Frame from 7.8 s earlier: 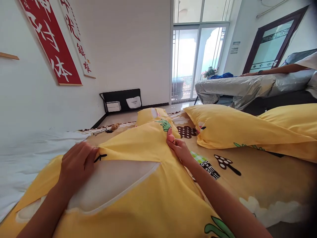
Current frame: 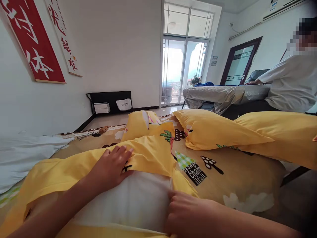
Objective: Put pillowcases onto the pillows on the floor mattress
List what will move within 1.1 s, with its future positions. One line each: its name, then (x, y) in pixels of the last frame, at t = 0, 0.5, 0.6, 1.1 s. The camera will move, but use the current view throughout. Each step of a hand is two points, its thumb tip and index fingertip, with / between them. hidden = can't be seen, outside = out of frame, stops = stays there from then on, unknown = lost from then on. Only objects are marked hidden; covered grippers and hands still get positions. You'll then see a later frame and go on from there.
large pillow in yellow pillowcase: (109, 188) (110, 171) (106, 168) (92, 166)
left hand: (123, 169)/(128, 157) (89, 111)/(88, 120) (89, 109)/(88, 117) (116, 168)/(115, 171)
right hand: (177, 233)/(178, 234) (135, 165)/(141, 170) (131, 163)/(135, 167) (149, 210)/(153, 211)

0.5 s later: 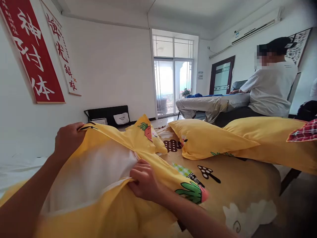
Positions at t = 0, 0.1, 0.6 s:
large pillow in yellow pillowcase: (106, 185) (102, 182) (89, 183)
left hand: (88, 130)/(87, 137) (89, 128)/(88, 135) (113, 183)/(111, 187)
right hand: (131, 178)/(136, 182) (127, 176)/(131, 180) (147, 228)/(151, 228)

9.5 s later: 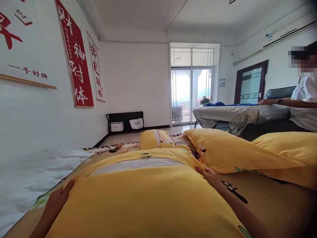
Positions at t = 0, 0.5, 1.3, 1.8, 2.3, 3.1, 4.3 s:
large pillow in yellow pillowcase: (144, 198) (145, 218) (144, 200) (145, 190) (146, 194) (146, 189) (148, 177)
right hand: (191, 169)/(192, 176) (198, 189)/(203, 199) (177, 184)/(180, 182) (173, 175)/(175, 179) (179, 170)/(178, 172) (177, 145)/(180, 149) (180, 144)/(181, 147)

